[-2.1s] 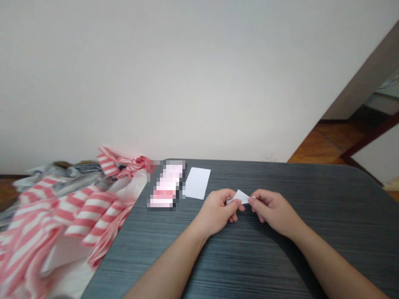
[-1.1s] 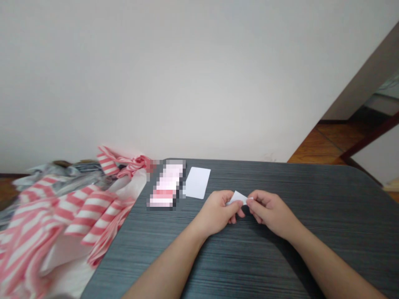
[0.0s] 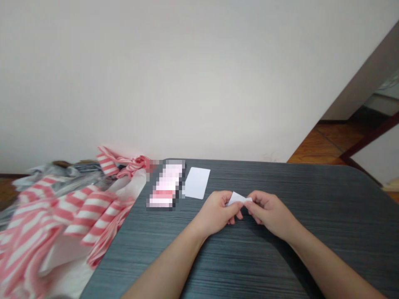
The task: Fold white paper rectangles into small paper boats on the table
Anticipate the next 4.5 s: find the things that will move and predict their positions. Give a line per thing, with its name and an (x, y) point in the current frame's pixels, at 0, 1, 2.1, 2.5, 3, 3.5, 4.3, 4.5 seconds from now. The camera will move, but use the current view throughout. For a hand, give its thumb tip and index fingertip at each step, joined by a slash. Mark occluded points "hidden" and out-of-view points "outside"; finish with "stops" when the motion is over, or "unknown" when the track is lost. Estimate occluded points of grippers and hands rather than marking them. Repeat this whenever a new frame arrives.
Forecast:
right hand: (244, 204)/(249, 211) (247, 198)/(253, 209) (246, 201)/(251, 209) (245, 202)/(250, 209) (248, 197)/(253, 205) stops

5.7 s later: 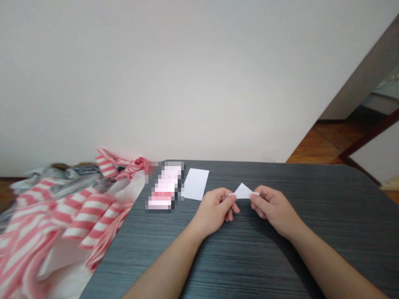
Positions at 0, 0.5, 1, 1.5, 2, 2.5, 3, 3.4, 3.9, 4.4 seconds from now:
folded white paper: (243, 192) (242, 193) (241, 196) (240, 197) (239, 196) (238, 198) (241, 201) (242, 201) (238, 197) (235, 195)
left hand: (238, 196)/(236, 206) (241, 198)/(239, 201) (241, 200)/(239, 209) (242, 203)/(241, 214) (242, 200)/(242, 206) (241, 200)/(235, 198) (241, 202)/(241, 202) (240, 205)/(247, 206) (240, 201)/(241, 203) (238, 198)/(239, 201)
right hand: (250, 195)/(255, 204) (249, 196)/(255, 205) (244, 201)/(247, 206) (243, 204)/(248, 211) (247, 198)/(252, 206) (245, 200)/(248, 207) (250, 197)/(253, 207) (249, 196)/(253, 204) (251, 195)/(250, 197) (249, 203)/(240, 200)

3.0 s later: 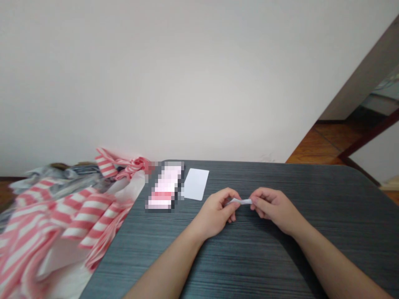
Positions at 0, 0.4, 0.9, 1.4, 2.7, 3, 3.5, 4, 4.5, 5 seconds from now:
folded white paper: (241, 202) (242, 202) (238, 198) (235, 196) (239, 199) (239, 199) (236, 200) stops
left hand: (241, 203)/(241, 203) (240, 206)/(247, 207) (240, 201)/(241, 204) (238, 199)/(239, 202) (239, 201)/(245, 205) (239, 201)/(245, 205) (239, 205)/(242, 195) (239, 205)/(244, 209) stops
right hand: (250, 198)/(253, 208) (249, 197)/(253, 205) (251, 196)/(250, 198) (249, 204)/(240, 201) (247, 200)/(245, 204) (247, 198)/(243, 202) (248, 197)/(246, 204) (246, 199)/(243, 207) (244, 201)/(244, 205) (245, 201)/(245, 208)

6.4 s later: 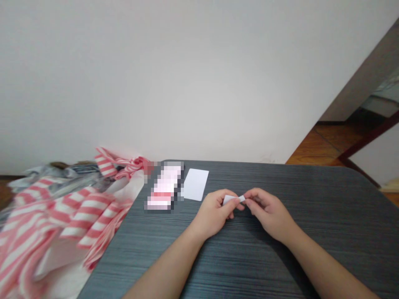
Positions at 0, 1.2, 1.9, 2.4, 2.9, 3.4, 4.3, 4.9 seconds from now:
right hand: (247, 201)/(244, 201) (246, 198)/(246, 206) (246, 199)/(245, 207) (243, 202)/(242, 204) (244, 202)/(243, 208) (244, 204)/(241, 206) (245, 205)/(242, 212) (248, 199)/(244, 205)

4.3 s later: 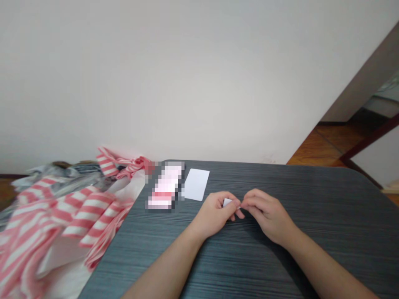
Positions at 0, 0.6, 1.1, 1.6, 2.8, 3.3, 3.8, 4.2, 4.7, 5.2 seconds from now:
folded white paper: (229, 203) (232, 203) (231, 203) (232, 203) (241, 216) (243, 196) (244, 197) (241, 199) (241, 200) (243, 204)
left hand: (241, 202)/(241, 210) (241, 204)/(241, 209) (240, 206)/(242, 211) (240, 204)/(242, 210) (243, 210)/(249, 209) (237, 201)/(239, 206) (236, 201)/(239, 212) (240, 201)/(242, 200) (237, 201)/(242, 203) (235, 202)/(243, 206)
right hand: (246, 205)/(242, 213) (248, 199)/(244, 205) (244, 206)/(245, 216) (244, 205)/(245, 215) (244, 205)/(249, 214) (255, 190)/(250, 199) (250, 196)/(251, 199) (247, 199)/(249, 206) (251, 195)/(247, 200) (250, 202)/(252, 210)

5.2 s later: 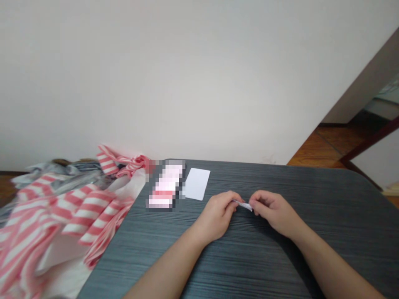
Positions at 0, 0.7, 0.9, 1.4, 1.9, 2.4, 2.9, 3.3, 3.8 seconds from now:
folded white paper: (244, 205) (241, 200) (236, 198) (235, 198) (238, 198) stops
right hand: (251, 203)/(253, 211) (252, 200)/(250, 202) (250, 206)/(248, 209) (249, 206)/(240, 201) (248, 204)/(242, 202) (247, 202)/(244, 205) stops

